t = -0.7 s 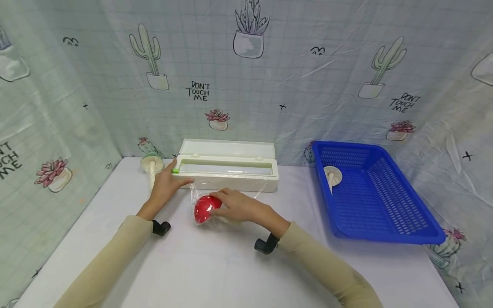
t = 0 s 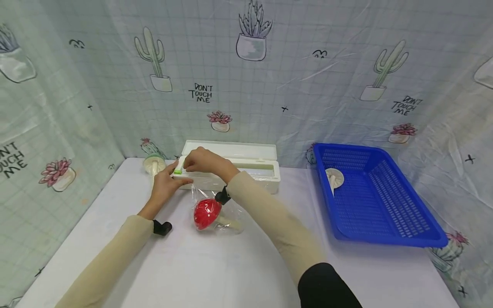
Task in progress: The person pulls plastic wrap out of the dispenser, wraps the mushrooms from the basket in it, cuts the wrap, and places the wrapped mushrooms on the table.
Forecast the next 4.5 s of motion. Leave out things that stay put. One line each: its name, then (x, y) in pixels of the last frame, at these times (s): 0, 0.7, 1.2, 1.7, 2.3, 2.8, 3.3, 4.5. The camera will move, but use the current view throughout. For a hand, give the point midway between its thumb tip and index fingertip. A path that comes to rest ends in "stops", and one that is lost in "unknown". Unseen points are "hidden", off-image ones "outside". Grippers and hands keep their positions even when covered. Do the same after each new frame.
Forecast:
red-capped toy mushroom: (212, 216) (212, 216) (212, 216) (212, 216) (212, 216) (204, 217) (211, 205) (224, 200)
clear plastic wrap sheet: (220, 208) (220, 208) (220, 208) (220, 208) (220, 208) (215, 196) (204, 191) (220, 194)
left hand: (182, 170) (184, 173) (183, 172) (183, 172) (181, 172) (180, 179) (181, 176) (201, 187)
right hand: (183, 170) (173, 173) (188, 173) (265, 177) (245, 182) (195, 217) (204, 204) (217, 196)

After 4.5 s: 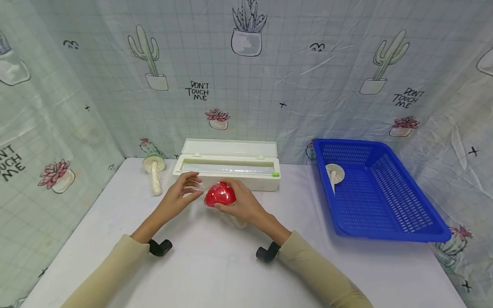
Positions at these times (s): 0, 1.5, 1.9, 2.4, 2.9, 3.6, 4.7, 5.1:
red-capped toy mushroom: (223, 198) (226, 199) (226, 202) (228, 208) stops
clear plastic wrap sheet: (217, 192) (224, 200) (224, 201) (234, 207) (235, 205) (233, 207) (230, 212) (230, 211)
left hand: (200, 186) (208, 197) (210, 195) (208, 199) (207, 199) (218, 192) (211, 201) (220, 200)
right hand: (215, 194) (217, 193) (219, 197) (246, 186) (248, 187) (229, 197) stops

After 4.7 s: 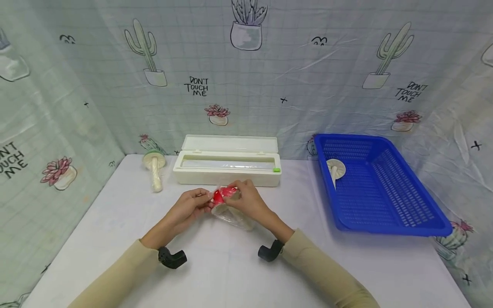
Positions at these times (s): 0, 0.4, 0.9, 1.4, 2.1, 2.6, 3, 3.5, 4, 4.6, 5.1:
red-capped toy mushroom: (227, 204) (230, 204) (231, 203) (235, 198) (237, 202) (236, 204) (236, 204) (238, 205) (235, 204) (233, 202) (234, 199)
clear plastic wrap sheet: (230, 209) (231, 208) (231, 206) (233, 199) (237, 205) (236, 207) (236, 210) (238, 211) (233, 210) (229, 205) (233, 202)
left hand: (211, 198) (220, 197) (224, 199) (218, 193) (226, 187) (228, 196) (230, 194) (231, 194) (228, 190) (226, 202) (230, 195)
right hand: (224, 196) (226, 195) (230, 193) (234, 191) (230, 198) (235, 192) (243, 195) (240, 193) (235, 190) (235, 193) (235, 197)

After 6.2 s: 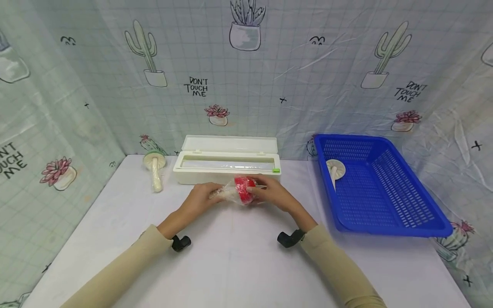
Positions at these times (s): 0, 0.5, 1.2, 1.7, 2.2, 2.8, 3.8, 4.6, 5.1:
red-capped toy mushroom: (240, 191) (240, 188) (241, 187) (234, 186) (222, 182) (217, 180) (197, 181) (164, 169) (138, 171)
clear plastic wrap sheet: (236, 192) (234, 189) (235, 188) (228, 187) (217, 183) (212, 182) (191, 183) (160, 172) (135, 175)
left hand: (225, 196) (223, 188) (214, 192) (204, 195) (192, 194) (187, 194) (164, 196) (136, 189) (112, 193)
right hand: (243, 185) (245, 188) (247, 187) (242, 185) (232, 181) (227, 179) (207, 178) (182, 167) (155, 169)

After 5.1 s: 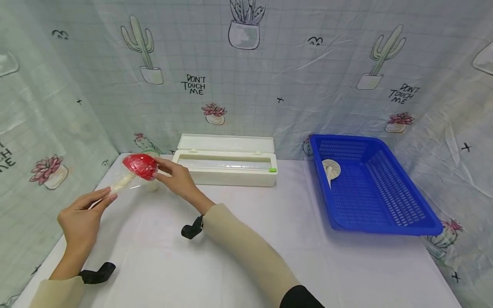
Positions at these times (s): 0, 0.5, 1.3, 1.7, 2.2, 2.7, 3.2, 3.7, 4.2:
red-capped toy mushroom: (136, 170) (119, 182) (120, 174) (123, 176) (123, 168) stops
clear plastic wrap sheet: (132, 175) (115, 185) (119, 178) (123, 181) (123, 169) stops
left hand: (107, 192) (88, 198) (107, 197) (110, 198) (134, 172) (189, 161) (197, 164) stops
right hand: (151, 167) (136, 182) (137, 188) (164, 189) (232, 174) (251, 165) (253, 167) stops

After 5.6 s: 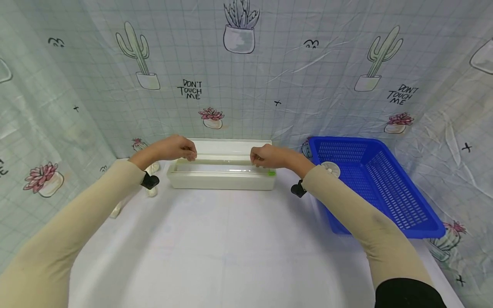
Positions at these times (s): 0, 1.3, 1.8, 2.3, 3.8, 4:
clear plastic wrap sheet: (223, 165) (223, 164) (223, 164) (222, 162) (219, 158) (218, 157)
left hand: (193, 156) (188, 152) (187, 151) (184, 150) (176, 139) (175, 138)
right hand: (252, 163) (256, 164) (257, 166) (258, 161) (259, 150) (259, 148)

